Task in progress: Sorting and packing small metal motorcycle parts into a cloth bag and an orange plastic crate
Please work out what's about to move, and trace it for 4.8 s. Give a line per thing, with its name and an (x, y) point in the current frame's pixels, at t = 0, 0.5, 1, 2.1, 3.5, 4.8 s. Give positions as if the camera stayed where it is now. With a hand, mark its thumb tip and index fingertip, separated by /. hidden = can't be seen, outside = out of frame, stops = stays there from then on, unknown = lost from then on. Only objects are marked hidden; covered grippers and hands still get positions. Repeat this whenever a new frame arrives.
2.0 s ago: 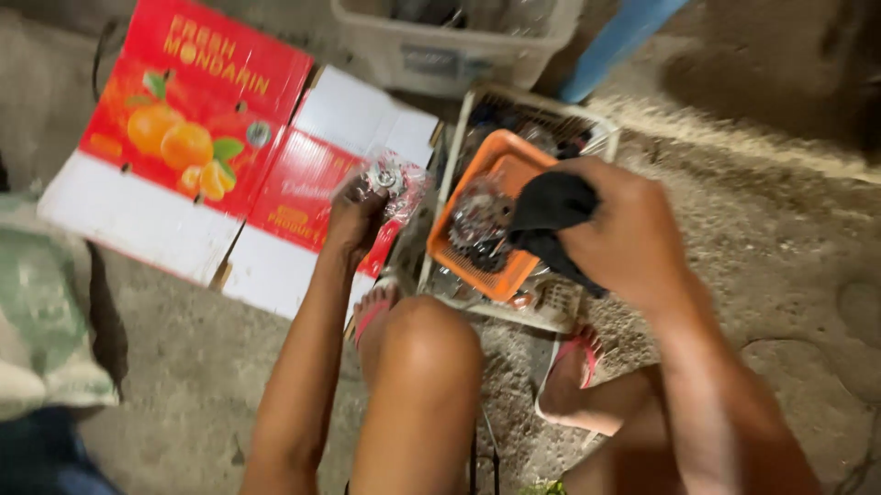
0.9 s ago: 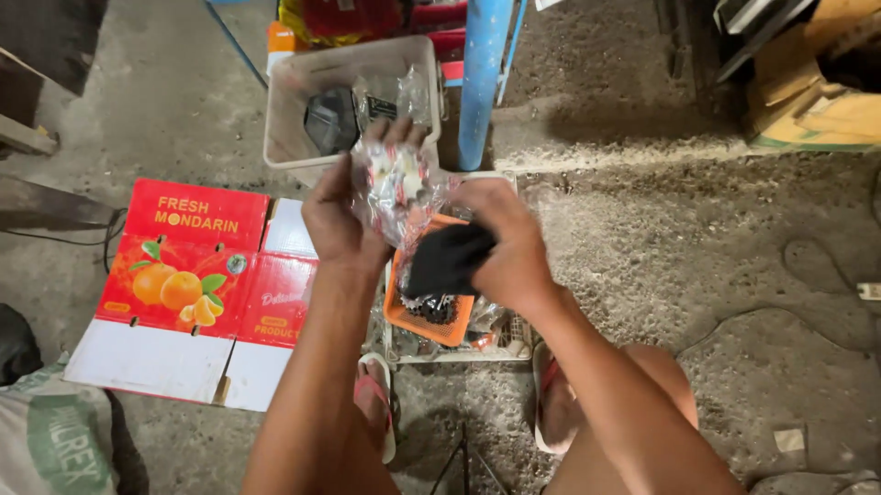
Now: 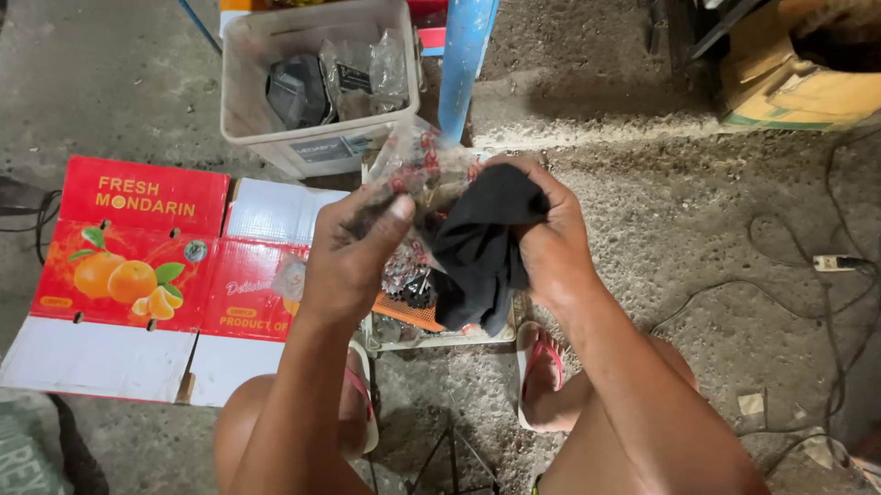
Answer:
sprocket in clear red-printed plastic bag: (417, 186) (405, 175) (414, 168) (438, 224) (424, 189) (383, 198)
black cloth: (485, 245) (447, 260) (457, 245) (482, 259) (523, 214) (433, 219)
left hand: (400, 212)/(419, 202) (350, 169)/(379, 147) (353, 178)/(394, 157) (409, 211)/(441, 207) (350, 169)/(405, 141) (316, 177)/(376, 149)
right hand: (484, 197)/(489, 169) (434, 241)/(442, 214) (454, 221)/(461, 214) (483, 215)/(473, 193) (559, 148)/(563, 154) (420, 254)/(413, 221)

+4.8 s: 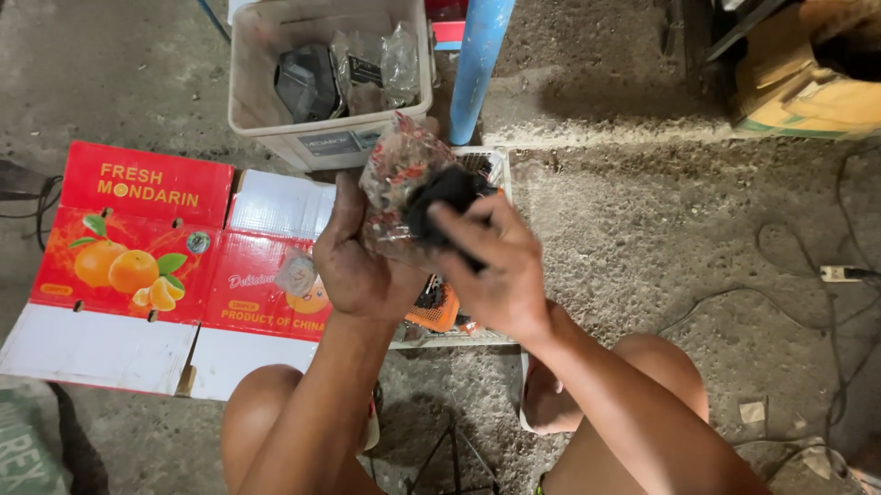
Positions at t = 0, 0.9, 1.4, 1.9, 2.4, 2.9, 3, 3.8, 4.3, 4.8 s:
sprocket in clear red-printed plastic bag: (401, 186) (420, 190) (426, 197) (440, 207) (453, 212) (448, 224) (457, 185) (443, 217) stops
black cloth: (449, 209) (461, 227) (456, 214) (467, 214) (482, 227) (477, 220) (455, 220) (469, 225) (470, 240) (475, 247)
left hand: (331, 162)/(395, 134) (358, 174)/(425, 134) (382, 178)/(449, 144) (405, 182)/(458, 167) (418, 195)/(462, 176) (411, 186)/(463, 155) (396, 178)/(460, 155) (420, 171)/(462, 145) (412, 176)/(462, 163) (406, 183)/(452, 162)
right hand: (434, 244)/(429, 210) (461, 213)/(457, 183) (449, 219)/(446, 193) (458, 194)/(459, 167) (480, 168)/(483, 141) (466, 190)/(465, 166) (437, 222)/(431, 197) (460, 199)/(448, 179) (461, 200)/(458, 177) (473, 191)/(470, 168)

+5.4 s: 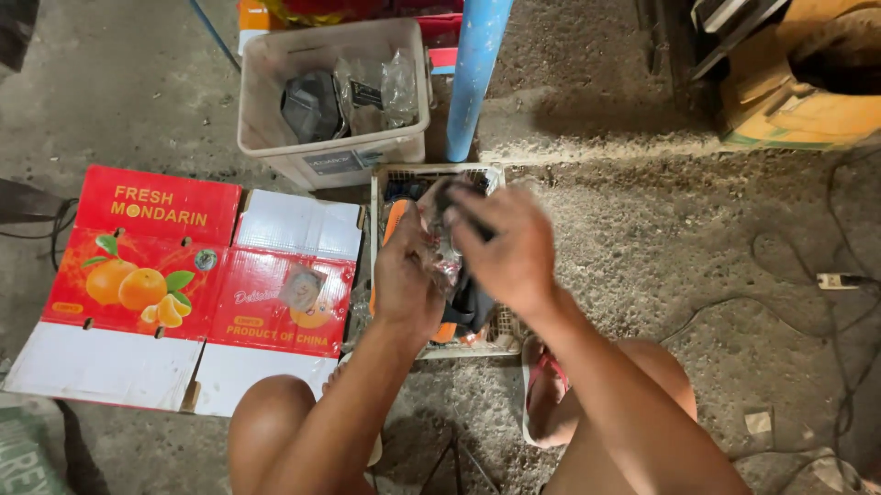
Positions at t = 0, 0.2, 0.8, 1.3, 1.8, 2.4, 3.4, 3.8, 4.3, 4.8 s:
sprocket in clear red-printed plastic bag: (439, 237) (439, 212) (440, 242) (448, 237) (453, 247) (455, 213) (461, 234) (464, 235) (457, 232) (465, 214)
black cloth: (467, 254) (438, 265) (469, 256) (479, 243) (479, 254) (455, 262) (482, 257) (488, 261) (481, 256) (460, 257)
left hand: (409, 207)/(448, 200) (398, 206)/(436, 191) (410, 198)/(453, 201) (416, 215)/(451, 186) (432, 219)/(464, 186) (419, 214)/(449, 180) (422, 209)/(456, 171) (433, 208)/(466, 168) (412, 209)/(450, 172) (412, 211)/(449, 176)
right hand: (456, 217)/(450, 195) (435, 261)/(424, 241) (462, 214)/(458, 195) (464, 202)/(465, 179) (473, 199)/(480, 190) (456, 224)/(463, 217) (479, 198)/(486, 193) (492, 193)/(501, 186) (462, 211)/(474, 204) (433, 250)/(436, 234)

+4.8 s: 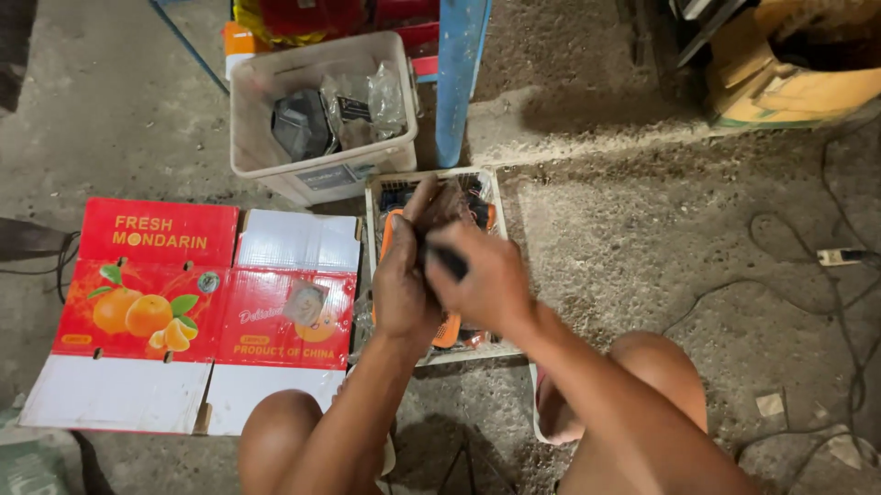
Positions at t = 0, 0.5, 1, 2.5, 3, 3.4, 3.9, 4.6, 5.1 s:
sprocket in clear red-printed plastic bag: (443, 217) (436, 208) (405, 209) (408, 204) (386, 205) (382, 198) (371, 209) (389, 210) (395, 216)
black cloth: (443, 260) (442, 258) (450, 251) (452, 234) (420, 266) (427, 279) (420, 249) (428, 250) (438, 250)
left hand: (390, 218)/(426, 181) (373, 204)/(409, 162) (340, 202)/(387, 160) (367, 214)/(403, 194) (352, 215)/(383, 169) (339, 214)/(373, 178) (304, 205)/(337, 166) (324, 212)/(368, 187) (343, 215)/(382, 182)
right hand: (416, 255)/(418, 239) (425, 256)/(423, 242) (429, 224)/(429, 208) (439, 209)/(437, 195) (414, 248)/(403, 222) (411, 232)/(407, 208) (411, 254)/(405, 227) (419, 243)/(411, 219) (423, 230)/(420, 206)

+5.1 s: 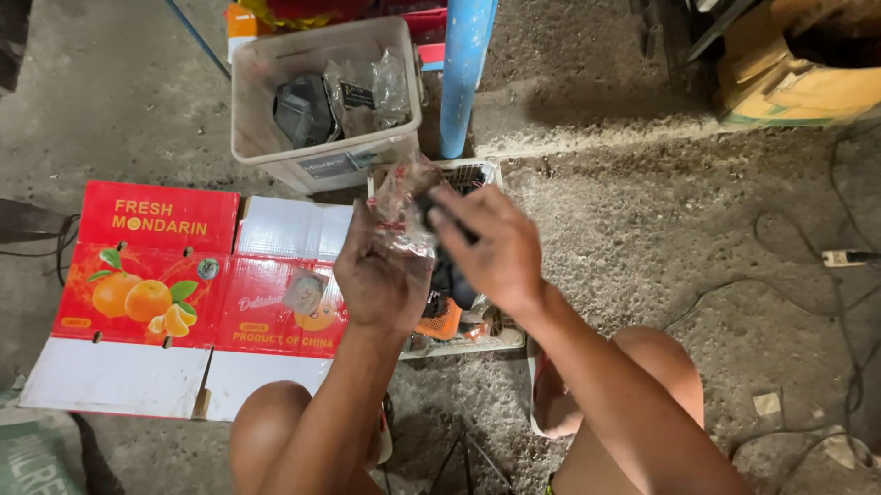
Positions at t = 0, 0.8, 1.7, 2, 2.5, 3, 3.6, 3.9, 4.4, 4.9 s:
sprocket in clear red-printed plastic bag: (403, 205) (396, 203) (419, 203) (406, 196) (396, 181) (408, 182) (443, 218) (407, 193) (431, 176) (396, 201)
black cloth: (446, 241) (466, 251) (484, 227) (484, 213) (432, 217) (448, 207) (480, 223) (488, 232) (463, 283) (492, 237)
left hand: (351, 202)/(392, 171) (336, 210)/(364, 177) (365, 231)/(384, 189) (396, 212)/(383, 168) (369, 212)/(411, 186) (368, 202)/(413, 191) (405, 211)/(447, 197) (352, 187)/(393, 167) (401, 221)/(387, 155) (324, 195)/(367, 155)
right hand: (432, 220)/(429, 196) (454, 205)/(451, 170) (470, 172)/(468, 182) (527, 130)/(531, 116) (425, 223)/(440, 179) (405, 239)/(396, 216) (481, 171)/(484, 155) (532, 165)/(514, 165) (466, 189)/(466, 194) (550, 124)/(548, 142)

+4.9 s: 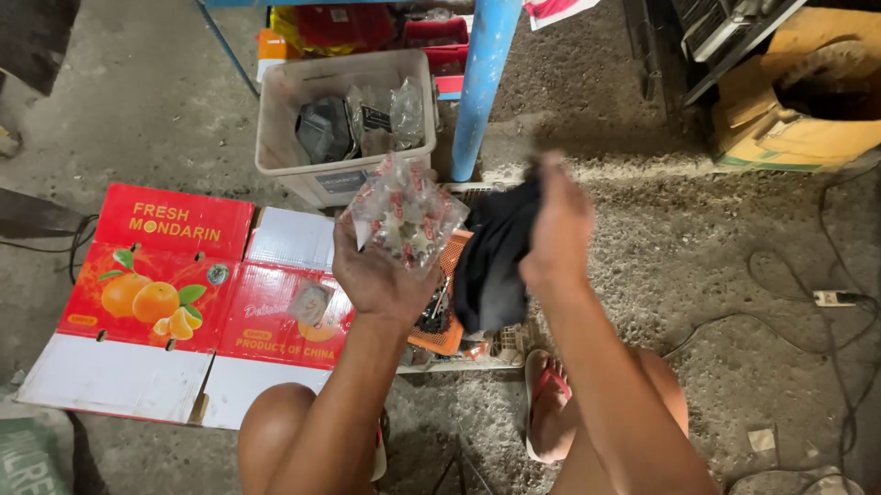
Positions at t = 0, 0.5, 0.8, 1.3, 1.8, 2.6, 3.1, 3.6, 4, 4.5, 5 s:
sprocket in clear red-printed plastic bag: (406, 217) (420, 239) (390, 216) (383, 216) (383, 223) (380, 228) (391, 233) (394, 229) (394, 220) (409, 237) (413, 240)
black cloth: (496, 254) (445, 216) (445, 233) (439, 233) (440, 261) (425, 294) (436, 270) (433, 258) (411, 261) (436, 263) (451, 275)
left hand: (340, 209)/(382, 174) (382, 226)/(415, 209) (349, 218)/(392, 187) (347, 218)/(384, 177) (332, 208)/(378, 173) (332, 215)/(368, 180) (346, 204)/(398, 178) (362, 215)/(403, 184) (355, 212)/(391, 181) (378, 220)/(413, 200) (376, 229)/(416, 204)
right hand: (551, 151)/(549, 169) (429, 233)/(422, 183) (418, 275)/(402, 234) (421, 267)/(403, 235) (434, 273)/(417, 237) (419, 271)/(405, 228) (427, 267)/(424, 228) (424, 262)/(413, 237) (421, 283)/(401, 241) (438, 258)/(422, 229) (437, 246)/(433, 224)

